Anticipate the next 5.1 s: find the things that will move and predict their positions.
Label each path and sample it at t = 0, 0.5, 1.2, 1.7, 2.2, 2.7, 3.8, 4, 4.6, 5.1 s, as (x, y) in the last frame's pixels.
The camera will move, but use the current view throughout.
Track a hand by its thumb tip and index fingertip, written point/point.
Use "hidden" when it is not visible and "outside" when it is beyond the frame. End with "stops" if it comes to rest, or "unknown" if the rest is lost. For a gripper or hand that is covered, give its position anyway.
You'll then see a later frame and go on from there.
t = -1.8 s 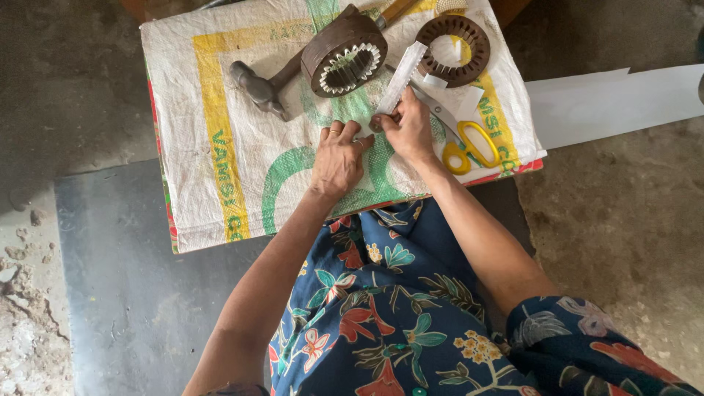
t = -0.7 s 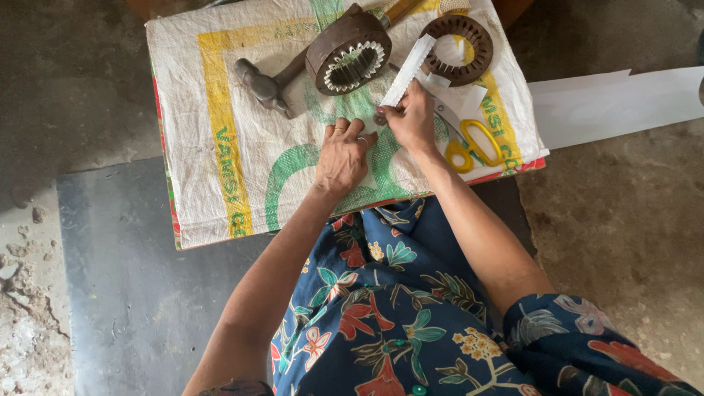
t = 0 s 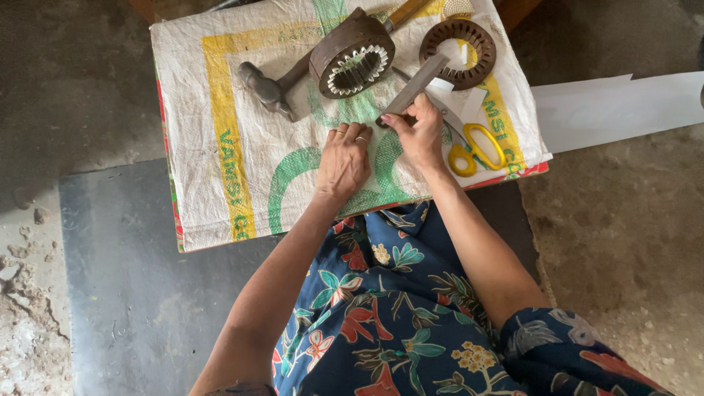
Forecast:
flat metal ruler: (414, 88) (398, 105) (396, 119) (385, 129) (381, 139) (412, 117) (381, 135) (413, 91) (426, 96) (423, 92)
left hand: (363, 148)/(368, 130) (358, 147)/(348, 90) (361, 144)/(347, 93) (357, 141)/(350, 100) (355, 143)/(349, 101) (356, 143)/(356, 104) (357, 142)/(361, 105) (360, 149)/(351, 97) (343, 145)/(341, 96) (365, 127)/(362, 124)
right hand: (386, 113)/(397, 99) (389, 122)/(390, 117) (382, 125)/(382, 126) (385, 127)/(380, 127) (387, 138)/(378, 132) (388, 125)/(382, 129) (390, 138)/(377, 129) (393, 115)/(395, 112) (371, 131)/(370, 113) (378, 126)/(379, 121)

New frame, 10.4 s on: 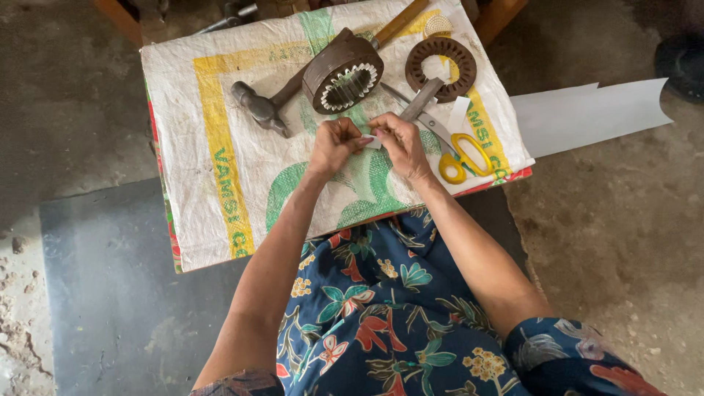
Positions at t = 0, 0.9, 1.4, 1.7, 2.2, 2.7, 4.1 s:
small white insulation paper piece: (373, 142) (367, 133) (365, 132) (360, 137) (355, 144) (355, 142) hidden
left hand: (369, 139)/(360, 142) (366, 140)/(361, 136) (364, 138)/(361, 133) (360, 135)/(359, 135) stops
right hand: (376, 129)/(368, 126) (369, 127)/(372, 129) (369, 124)/(371, 128) (367, 129)/(369, 132) (365, 139)/(364, 137) (362, 149)/(364, 143) (362, 144)/(363, 141)

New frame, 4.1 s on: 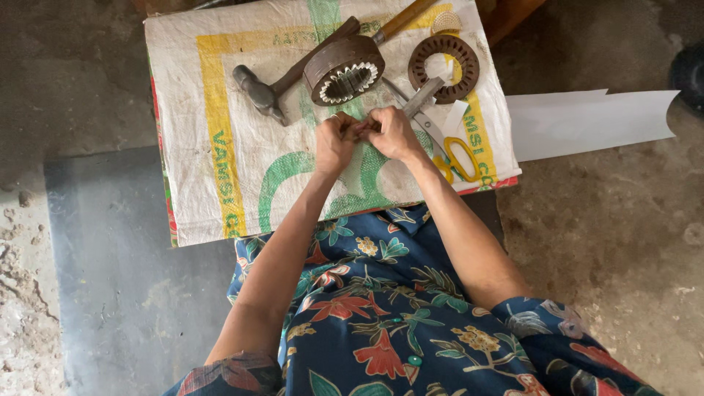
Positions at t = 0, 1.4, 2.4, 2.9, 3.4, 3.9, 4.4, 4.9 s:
flat metal ruler: (414, 105) (399, 98) (406, 99) (394, 93) (391, 93) (393, 92) stops
left hand: (357, 126)/(356, 126) (371, 133)/(358, 132) (372, 156)/(371, 135) (373, 158)/(371, 137) stops
right hand: (363, 134)/(364, 131) (378, 126)/(406, 121) (376, 124)/(382, 121) (370, 123)/(375, 117) (365, 122)/(375, 117) (366, 119)/(375, 117) (367, 117)/(376, 116) (369, 113)/(384, 120)

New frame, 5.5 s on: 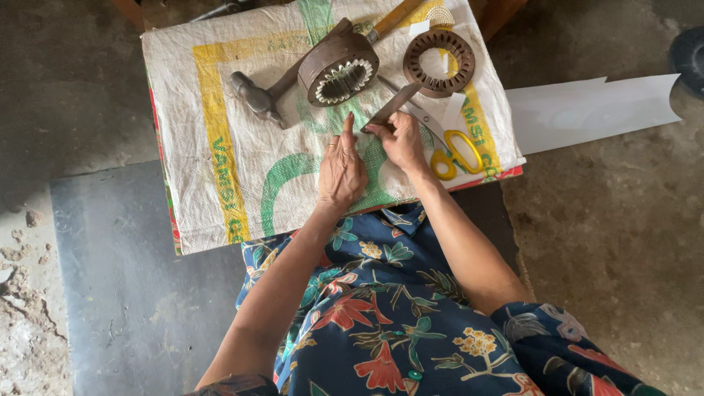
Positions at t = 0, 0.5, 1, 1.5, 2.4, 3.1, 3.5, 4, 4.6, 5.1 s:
flat metal ruler: (392, 107) (382, 122) (376, 129) (369, 132) (375, 121) (378, 117) (368, 125) (369, 121) (418, 94) (415, 95)
left hand: (355, 159)/(343, 114) (352, 161)/(342, 105) (352, 158)/(343, 105) (352, 155)/(348, 107) (351, 156)/(345, 105) (349, 154)/(344, 106) (350, 155)/(343, 106) (351, 154)/(347, 107) (363, 140)/(354, 122) (355, 132)/(355, 132)
right hand: (370, 127)/(368, 126) (375, 131)/(371, 130) (373, 134)/(369, 134) (374, 135)/(363, 135) (371, 136)/(368, 136) (370, 132)/(365, 131) (371, 129)/(356, 125) (378, 137)/(364, 130) (389, 114)/(393, 115) (387, 116)/(390, 114)

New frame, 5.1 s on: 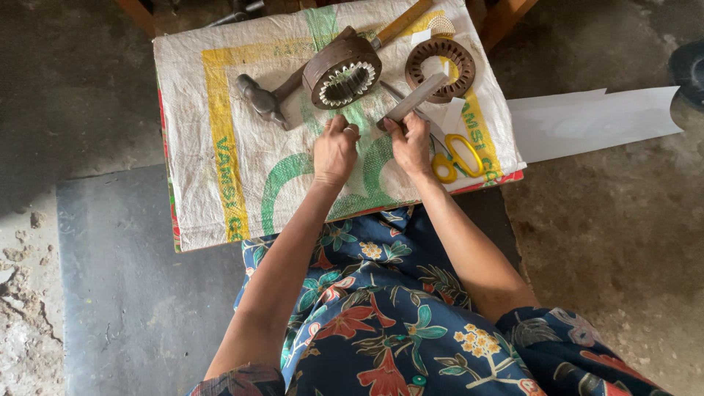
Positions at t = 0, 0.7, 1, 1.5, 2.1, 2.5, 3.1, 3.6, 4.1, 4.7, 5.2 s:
flat metal ruler: (412, 100) (403, 103) (389, 102) (384, 94) (384, 91) (385, 90) (384, 110) (381, 111) (373, 119) (421, 97) (418, 97)
left hand: (355, 136)/(354, 136) (370, 156)/(362, 137) (369, 157)/(365, 138) (370, 159)/(363, 145) (367, 159)/(362, 154) (368, 160)/(363, 152) (360, 162)/(344, 110) (351, 163)/(346, 106) (350, 160)/(347, 106) (366, 147)/(373, 132) (356, 147)/(364, 128)
right hand: (385, 120)/(388, 119) (376, 122)/(379, 123) (370, 127)/(372, 125) (361, 128)/(379, 127) (366, 122)/(374, 121) (369, 120)/(376, 121) (370, 133)/(366, 129) (369, 135)/(371, 134) (374, 137)/(367, 134) (388, 121)/(392, 119) (386, 123)/(392, 115)

